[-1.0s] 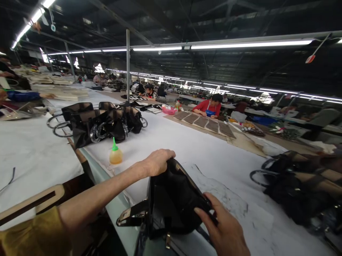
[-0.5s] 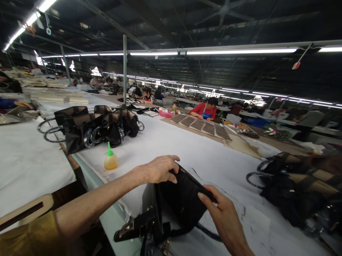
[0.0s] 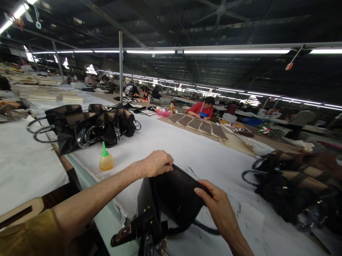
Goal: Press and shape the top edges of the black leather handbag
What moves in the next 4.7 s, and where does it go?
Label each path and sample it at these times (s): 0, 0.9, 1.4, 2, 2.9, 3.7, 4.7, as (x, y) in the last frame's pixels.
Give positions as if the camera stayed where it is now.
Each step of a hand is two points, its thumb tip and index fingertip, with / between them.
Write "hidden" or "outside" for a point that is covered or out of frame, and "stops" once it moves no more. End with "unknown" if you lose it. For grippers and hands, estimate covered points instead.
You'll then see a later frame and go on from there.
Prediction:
right hand: (197, 187)/(195, 184) (199, 192)/(198, 184) (204, 183)/(198, 187) (203, 187)/(200, 192) (200, 183)/(197, 191) (193, 185)/(191, 184) (179, 170)/(178, 173)

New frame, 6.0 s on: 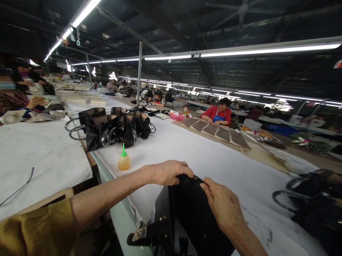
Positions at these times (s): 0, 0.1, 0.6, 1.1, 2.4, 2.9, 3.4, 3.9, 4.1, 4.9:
black leather handbag: (184, 217) (186, 219) (189, 223) (188, 219) (190, 219) (188, 219) (187, 217) (188, 218) (187, 218) (191, 212)
left hand: (177, 182)/(193, 182) (178, 183)/(191, 184) (187, 192)/(189, 188) (170, 179)/(183, 171) (172, 177)/(179, 172) (172, 178)/(180, 169) (172, 178)/(181, 170) (172, 179)/(180, 171) (171, 179)/(180, 171) (186, 175)/(194, 165)
right hand: (205, 185)/(204, 190) (205, 186)/(204, 191) (208, 187)/(207, 193) (206, 185)/(205, 191) (204, 184)/(207, 195) (206, 184)/(200, 183) (205, 181)/(197, 180) (196, 180)/(198, 187) (195, 179)/(198, 188) (206, 181)/(212, 188)

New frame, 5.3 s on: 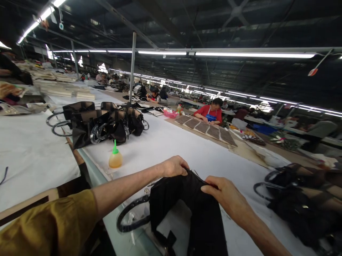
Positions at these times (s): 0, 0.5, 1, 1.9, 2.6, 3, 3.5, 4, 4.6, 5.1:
black leather handbag: (186, 212) (189, 215) (188, 214) (186, 210) (181, 204) (179, 204) (179, 205) (179, 206) (179, 207) (178, 211)
left hand: (187, 175)/(189, 175) (188, 177)/(194, 179) (187, 177)/(193, 179) (173, 185)/(177, 182) (170, 172)/(178, 171) (169, 171)/(174, 170) (171, 171)/(177, 170) (174, 172)/(178, 174) (182, 175)/(186, 177) (181, 181)/(186, 185)
right hand: (205, 186)/(208, 195) (207, 183)/(208, 191) (209, 183)/(203, 184) (192, 175)/(185, 171) (195, 175)/(201, 183) (192, 179)/(197, 185) (192, 180)/(197, 186) (192, 180)/(196, 185) stops

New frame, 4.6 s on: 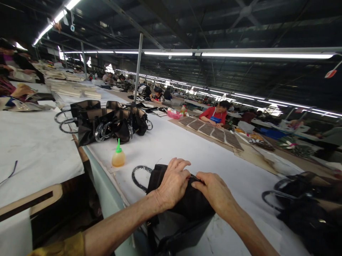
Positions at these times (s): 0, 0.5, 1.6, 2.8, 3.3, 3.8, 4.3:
left hand: (186, 178)/(190, 181) (185, 185)/(190, 190) (183, 176)/(190, 170) (176, 170)/(173, 174) (178, 170)/(170, 175) (176, 171)/(171, 174) (176, 171)/(173, 176)
right hand: (196, 184)/(200, 189) (198, 185)/(198, 189) (195, 187)/(199, 189) (189, 173)/(197, 182) (186, 172)/(195, 180) (186, 171)/(194, 180) (186, 172)/(190, 181)

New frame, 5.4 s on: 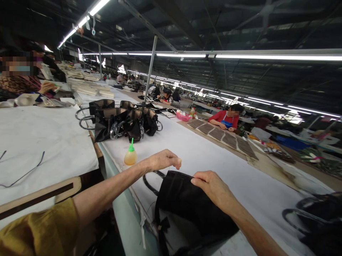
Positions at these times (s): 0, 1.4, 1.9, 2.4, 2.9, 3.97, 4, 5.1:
black leather handbag: (193, 215) (190, 215) (192, 216) (197, 220) (191, 212) (204, 220) (204, 220) (204, 223)
left hand: (183, 163)/(181, 171) (176, 171)/(174, 175) (177, 176)/(177, 178) (174, 184)/(176, 189) (185, 180)/(181, 175) (196, 174)/(194, 180) (196, 175)/(193, 180) (206, 177)/(204, 180)
right hand: (194, 181)/(202, 190) (187, 177)/(190, 186) (188, 177)/(192, 187) (188, 178)/(181, 179) (209, 178)/(204, 167) (205, 175)/(201, 178) (204, 175)/(200, 178) (212, 178)/(210, 184)

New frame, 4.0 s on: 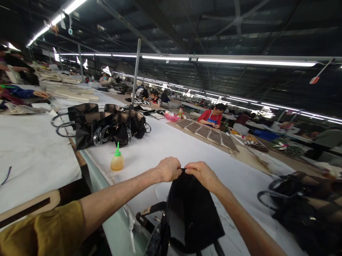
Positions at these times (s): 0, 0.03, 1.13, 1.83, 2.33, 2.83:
left hand: (180, 171)/(178, 176) (180, 171)/(178, 177) (189, 172)/(188, 175) (189, 172)/(187, 174) (188, 170)/(187, 174) (191, 166)/(184, 174)
right hand: (188, 171)/(185, 174) (188, 171)/(184, 174) (195, 173)/(193, 178) (217, 214)/(215, 207) (215, 223)/(210, 218) (213, 238)/(216, 254)

